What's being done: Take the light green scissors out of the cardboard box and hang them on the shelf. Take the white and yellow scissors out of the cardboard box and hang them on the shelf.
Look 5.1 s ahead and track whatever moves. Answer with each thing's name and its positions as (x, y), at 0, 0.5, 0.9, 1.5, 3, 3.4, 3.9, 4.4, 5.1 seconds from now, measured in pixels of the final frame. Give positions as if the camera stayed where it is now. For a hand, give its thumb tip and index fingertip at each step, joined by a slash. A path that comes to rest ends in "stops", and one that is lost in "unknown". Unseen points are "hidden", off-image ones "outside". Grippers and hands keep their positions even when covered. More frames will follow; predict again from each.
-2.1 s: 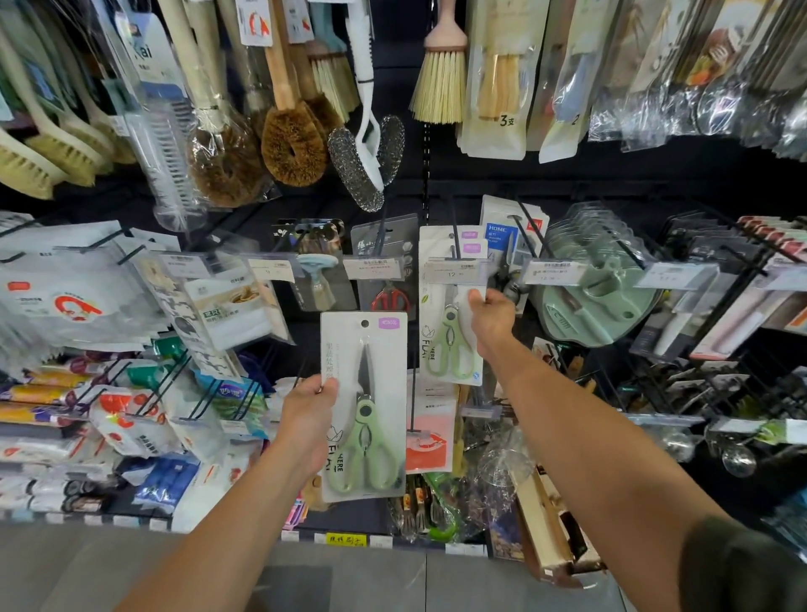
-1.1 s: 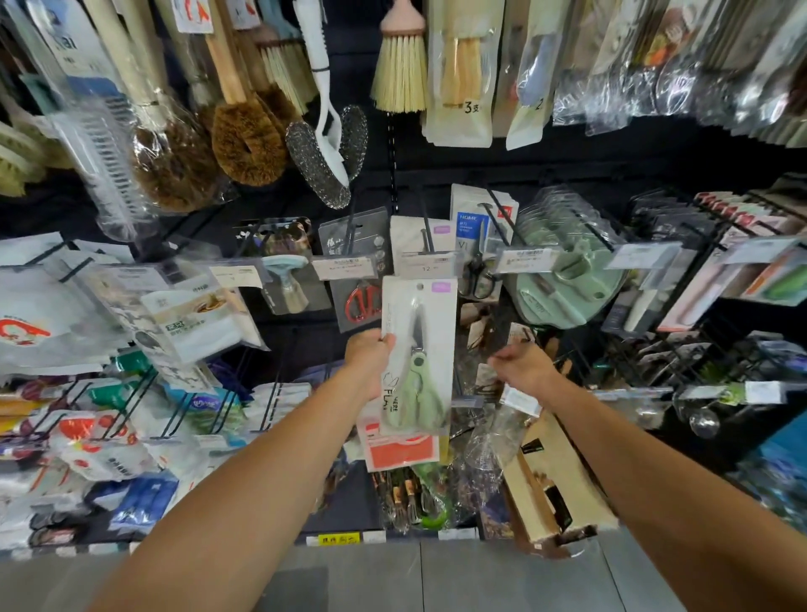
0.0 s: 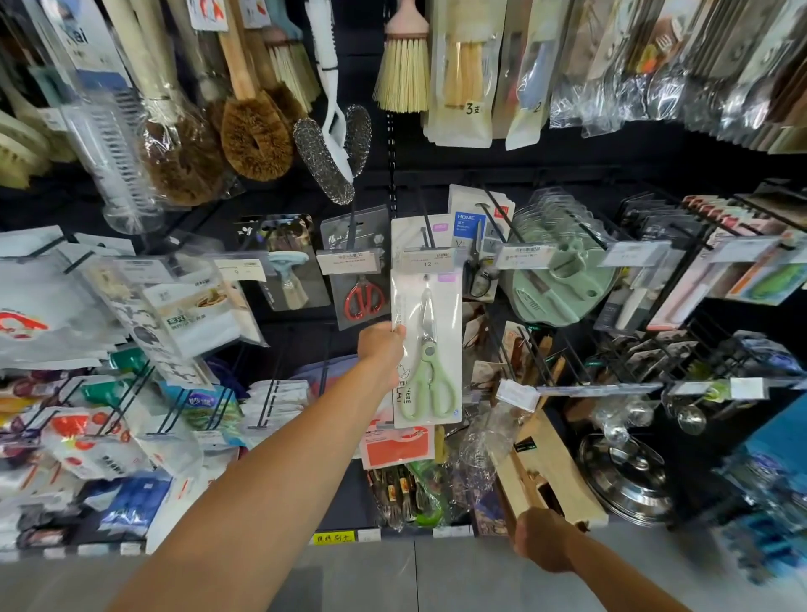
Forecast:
light green scissors pack: (427, 344) (428, 333) (431, 330) (428, 330) (422, 272) (419, 284) stops
left hand: (401, 331)/(411, 331) (400, 322)/(407, 323) (402, 317)/(413, 318) (397, 318)/(406, 322) (410, 319)/(395, 316) (319, 562)/(304, 574) outside outside outside
right hand: (525, 550)/(533, 559) (529, 528)/(528, 526) (531, 522)/(527, 520) (535, 527)/(533, 524) (519, 506)/(520, 512) (416, 606)/(425, 602) outside outside outside

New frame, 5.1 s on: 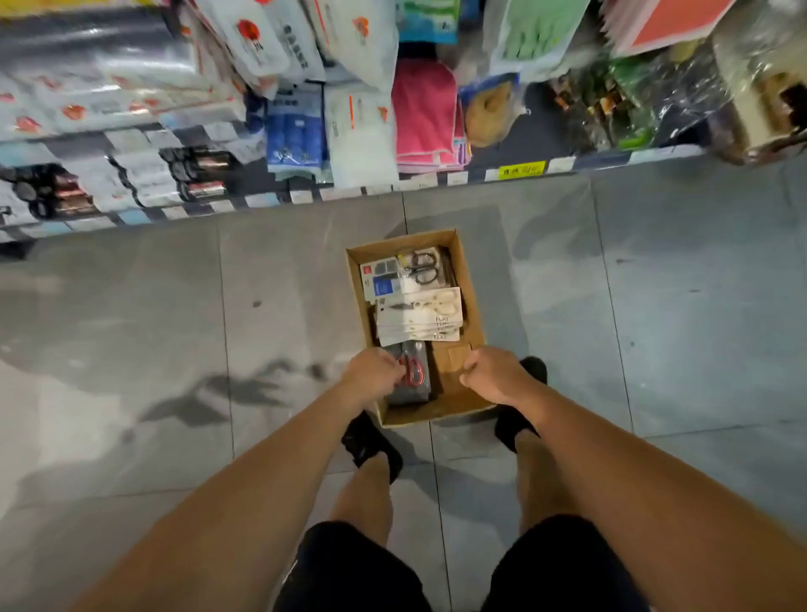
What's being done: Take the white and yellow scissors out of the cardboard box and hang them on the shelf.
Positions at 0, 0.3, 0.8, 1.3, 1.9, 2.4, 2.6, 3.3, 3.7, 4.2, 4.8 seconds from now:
white scissors pack: (419, 312) (419, 312) (419, 312) (412, 321) (429, 376) (430, 372) (427, 367) (339, 141) outside hidden outside
yellow scissors pack: hidden hidden hidden (431, 303) (416, 312) (425, 318) (427, 309) (531, 92) hidden hidden hidden
left hand: (405, 368)/(403, 373) (408, 334)/(408, 334) unknown
right hand: (461, 373)/(467, 375) (445, 356)/(446, 360) (443, 356)/(443, 351) (453, 327)/(446, 323) (426, 318)/(426, 295) (437, 329)/(426, 300) (427, 322)/(430, 295) (555, 134)/(552, 125) unknown

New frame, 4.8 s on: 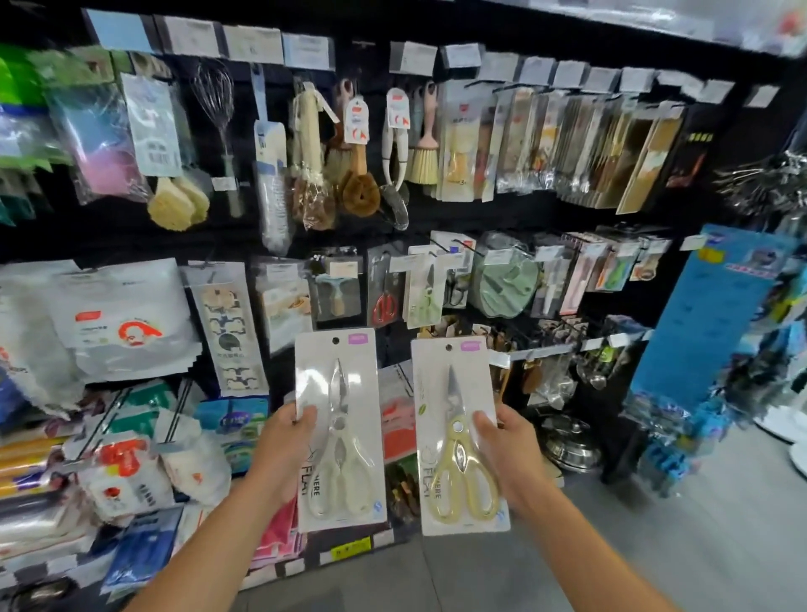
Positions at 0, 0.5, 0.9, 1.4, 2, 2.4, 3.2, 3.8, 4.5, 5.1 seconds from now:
white scissors pack: (339, 428) (380, 358) (402, 332) (407, 331) (404, 331) (405, 330) (431, 336) (448, 308) stops
yellow scissors pack: (459, 434) (472, 333) (479, 292) (491, 271) (494, 260) (493, 259) (501, 220) stops
left hand: (314, 407)/(320, 401) (360, 350)/(362, 344) (378, 323)/(382, 322) (381, 327)/(390, 322) (378, 327)/(384, 322) (380, 327)/(385, 321) (408, 334)/(412, 331) (428, 307)/(433, 306) stops
right hand: (476, 413)/(467, 412) (482, 349)/(477, 350) (468, 318)/(463, 318) (466, 309)/(466, 305) (463, 300)/(461, 297) (460, 299)/(457, 297) (456, 307)/(458, 308) (496, 385)/(498, 388) (499, 401)/(499, 406) (507, 405)/(503, 411)

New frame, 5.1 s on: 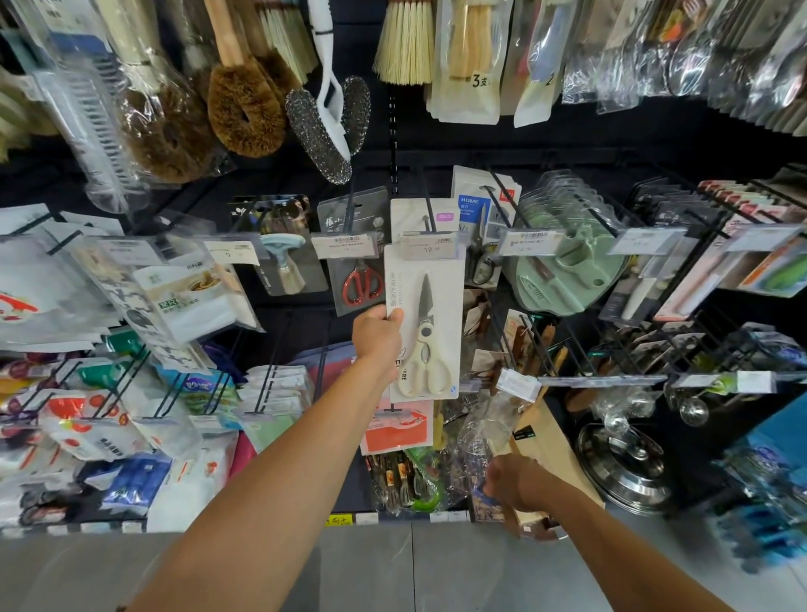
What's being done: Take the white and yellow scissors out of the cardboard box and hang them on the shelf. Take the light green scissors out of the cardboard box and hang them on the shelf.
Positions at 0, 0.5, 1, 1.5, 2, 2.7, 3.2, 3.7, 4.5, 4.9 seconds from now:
white scissors pack: (424, 323) (426, 316) (430, 311) (426, 289) (423, 270) stops
right hand: (497, 488)/(489, 495) (490, 493)/(489, 484) (518, 492)/(517, 496) (496, 487)/(497, 491) (441, 484)/(445, 493) outside outside outside outside outside

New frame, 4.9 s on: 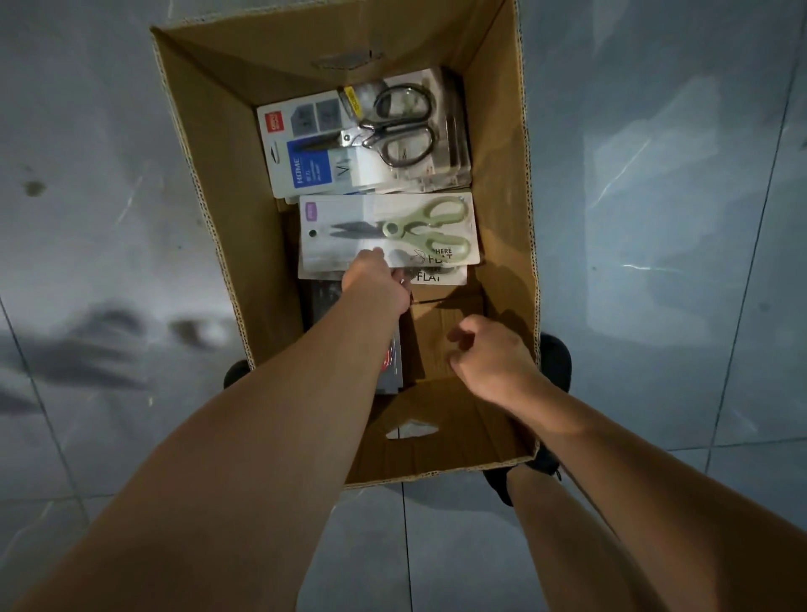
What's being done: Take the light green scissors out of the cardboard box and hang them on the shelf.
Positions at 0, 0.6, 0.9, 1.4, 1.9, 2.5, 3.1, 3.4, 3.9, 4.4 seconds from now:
light green scissors pack: (388, 232) (378, 328) (377, 377) (388, 367) (376, 364) hidden hidden hidden hidden hidden
light green scissors pack: (403, 270) (403, 270) (358, 246) (361, 259) (374, 278) hidden hidden hidden hidden hidden
left hand: (379, 251)/(385, 258) (387, 344)/(377, 335) (352, 381)/(369, 381) (364, 374)/(376, 370) (351, 381)/(367, 379) unknown
right hand: (450, 352)/(446, 333) (454, 293)/(445, 277) (408, 257)/(420, 225) (411, 293)/(410, 216) (412, 299)/(413, 259) unknown

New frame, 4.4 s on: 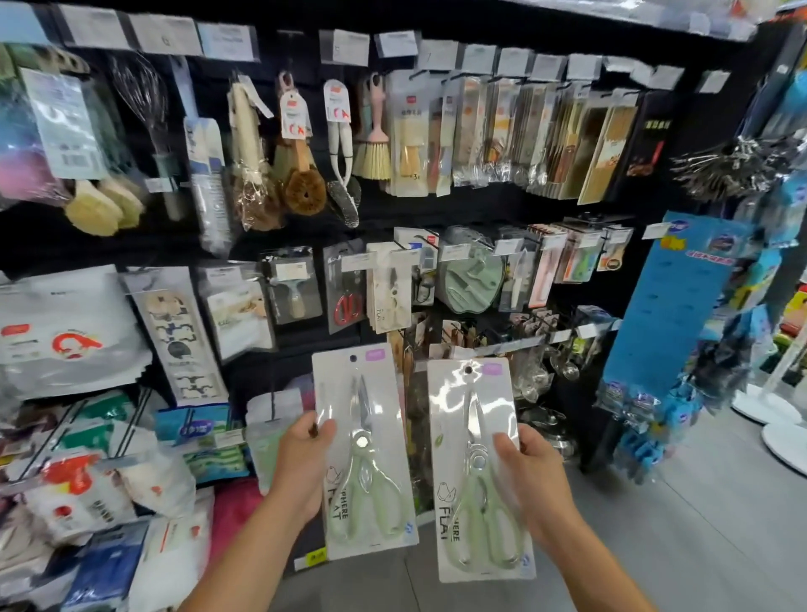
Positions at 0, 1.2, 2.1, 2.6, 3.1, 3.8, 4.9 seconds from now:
light green scissors pack: (364, 449) (424, 292) (422, 288) (413, 282) (410, 271) (434, 225) (434, 225)
light green scissors pack: (479, 468) (480, 314) (490, 313) (498, 320) (492, 327) (435, 326) (415, 306)
left hand: (335, 422)/(343, 415) (392, 305)/(396, 304) (386, 301)/(393, 305) (381, 288)/(382, 287) (389, 292)/(385, 297) (382, 262)/(375, 265) (381, 268)/(370, 248)
right hand: (496, 441)/(487, 444) (488, 302)/(483, 309) (498, 303)/(492, 305) (505, 309)/(502, 313) (496, 315)/(493, 321) (440, 311)/(436, 314) (423, 298)/(420, 300)

